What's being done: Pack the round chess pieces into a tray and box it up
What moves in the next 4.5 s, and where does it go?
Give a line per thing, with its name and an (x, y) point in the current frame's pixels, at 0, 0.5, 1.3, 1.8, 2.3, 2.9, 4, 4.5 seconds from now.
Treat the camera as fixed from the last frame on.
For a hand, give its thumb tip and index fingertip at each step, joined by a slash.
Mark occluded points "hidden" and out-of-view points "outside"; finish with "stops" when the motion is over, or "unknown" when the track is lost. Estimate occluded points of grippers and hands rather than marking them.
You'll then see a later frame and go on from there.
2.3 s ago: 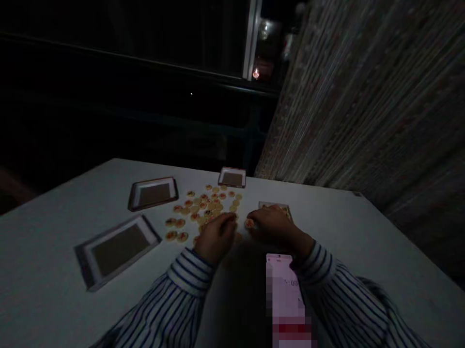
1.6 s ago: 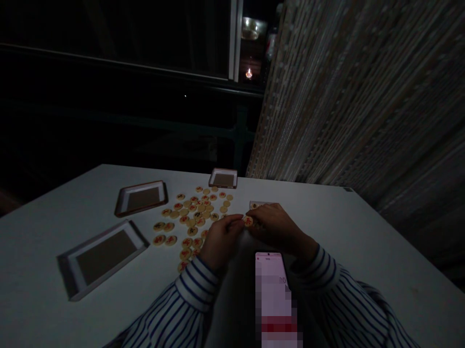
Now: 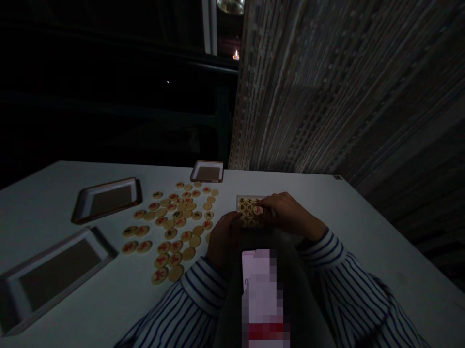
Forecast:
round wooden chess piece with red character: (258, 210) (261, 216) (262, 219) (262, 219) (263, 219) (263, 220) (268, 222) (268, 222)
right hand: (262, 216)/(256, 208) (264, 221)/(260, 217) (264, 224)/(261, 220) (265, 226)/(261, 220) (264, 224)/(261, 219) (264, 225)/(261, 222) (271, 224)/(268, 216) (273, 226)/(267, 219)

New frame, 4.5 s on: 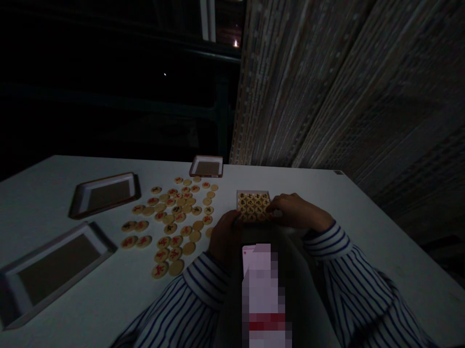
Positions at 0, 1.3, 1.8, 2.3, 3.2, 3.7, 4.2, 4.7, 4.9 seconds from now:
left hand: (240, 220)/(241, 213) (230, 213)/(229, 206) (189, 201)/(189, 194) (173, 204)/(175, 203) (191, 223)/(199, 213) (193, 225)/(201, 216) (190, 225)/(199, 214) (198, 221)/(201, 214) (200, 221)/(200, 214)
right hand: (273, 220)/(267, 214) (280, 202)/(278, 205) (273, 203)/(276, 209) (269, 198)/(264, 197) (223, 217)/(217, 214) (212, 225)/(206, 219) (211, 224)/(207, 219) (208, 219)/(210, 211) (210, 220)/(211, 212)

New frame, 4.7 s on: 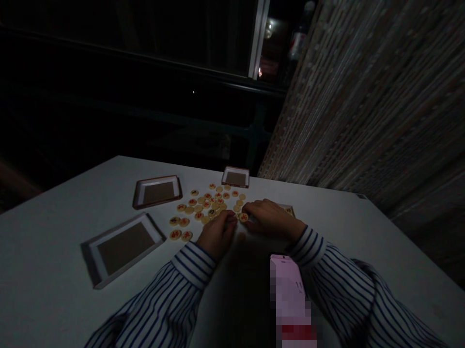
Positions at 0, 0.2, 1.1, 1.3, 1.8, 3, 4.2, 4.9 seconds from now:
round wooden chess piece with red character: (243, 217) (246, 218) (261, 221) (264, 219) (274, 214) (273, 216) (278, 217) (280, 222)
left hand: (236, 223)/(237, 217) (239, 223)/(237, 217) (265, 222)/(259, 218) (268, 220)/(262, 216) (278, 216)/(275, 210) (273, 218)/(272, 213) (270, 225)/(269, 217) (267, 228)/(271, 220)
right hand: (245, 222)/(245, 216) (248, 223)/(247, 216) (267, 228)/(262, 218) (270, 226)/(266, 217) (280, 222)/(276, 213) (279, 221)/(273, 218) (282, 220)/(279, 216) (283, 227)/(280, 222)

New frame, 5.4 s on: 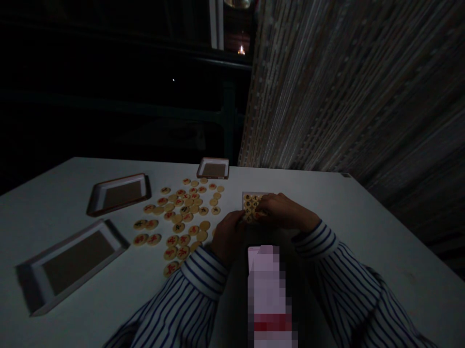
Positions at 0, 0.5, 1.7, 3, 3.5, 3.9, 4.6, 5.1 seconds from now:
round wooden chess piece with red character: (259, 214) (260, 215) (260, 216) (261, 216) (265, 217) stops
left hand: (244, 221)/(249, 212) (244, 221)/(248, 212) (245, 221)/(249, 213) (244, 222)/(248, 213) (244, 223)/(247, 213) (243, 226)/(247, 214) (245, 230)/(247, 217) (246, 231)/(247, 217)
right hand: (260, 219)/(259, 215) (261, 219)/(259, 216) (262, 221)/(259, 218) (262, 220)/(259, 218) (267, 214)/(263, 208) (286, 215)/(280, 206) (282, 228)/(277, 216) (282, 226)/(277, 216)

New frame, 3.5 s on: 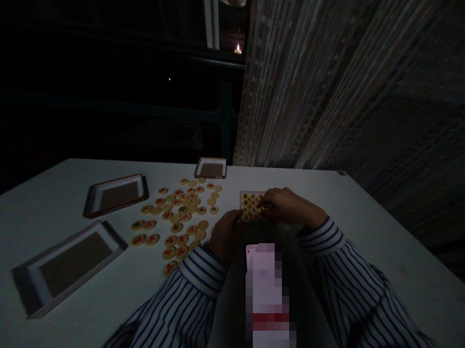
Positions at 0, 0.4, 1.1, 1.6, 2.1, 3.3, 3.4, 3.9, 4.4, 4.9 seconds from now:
left hand: (242, 222)/(245, 212) (241, 225)/(244, 213) (243, 229)/(245, 216) (244, 229)/(245, 216) (243, 229)/(245, 216) (169, 238)/(173, 235) (154, 244)/(158, 239) (161, 272)/(160, 259) (170, 281)/(168, 263) (171, 278)/(169, 264)
right hand: (265, 212)/(261, 207) (283, 213)/(277, 204) (279, 226)/(274, 214) (279, 224)/(274, 214) (280, 225)/(275, 216) (290, 221)/(286, 217) (289, 220)/(285, 216) (252, 220)/(248, 217) (204, 245)/(207, 244) (190, 265)/(193, 259)

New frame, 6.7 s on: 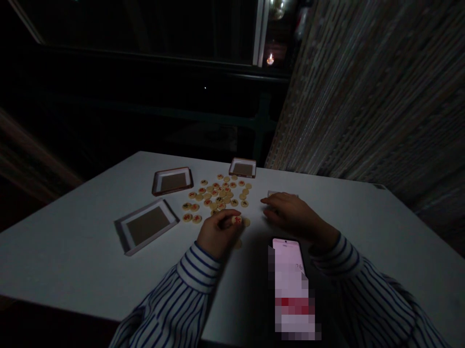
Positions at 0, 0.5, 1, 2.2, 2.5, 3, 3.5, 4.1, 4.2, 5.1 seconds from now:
round wooden chess piece with red character: (236, 220) (256, 206) (272, 201) (274, 205) (276, 208) (276, 209) stops
left hand: (244, 223)/(241, 216) (263, 209)/(260, 205) (272, 198)/(272, 196) (267, 203)/(269, 202) (266, 206)/(270, 205) stops
right hand: (267, 213)/(260, 202) (277, 206)/(270, 196) (282, 201)/(275, 198) (275, 208)/(278, 208) (275, 211)/(279, 211) stops

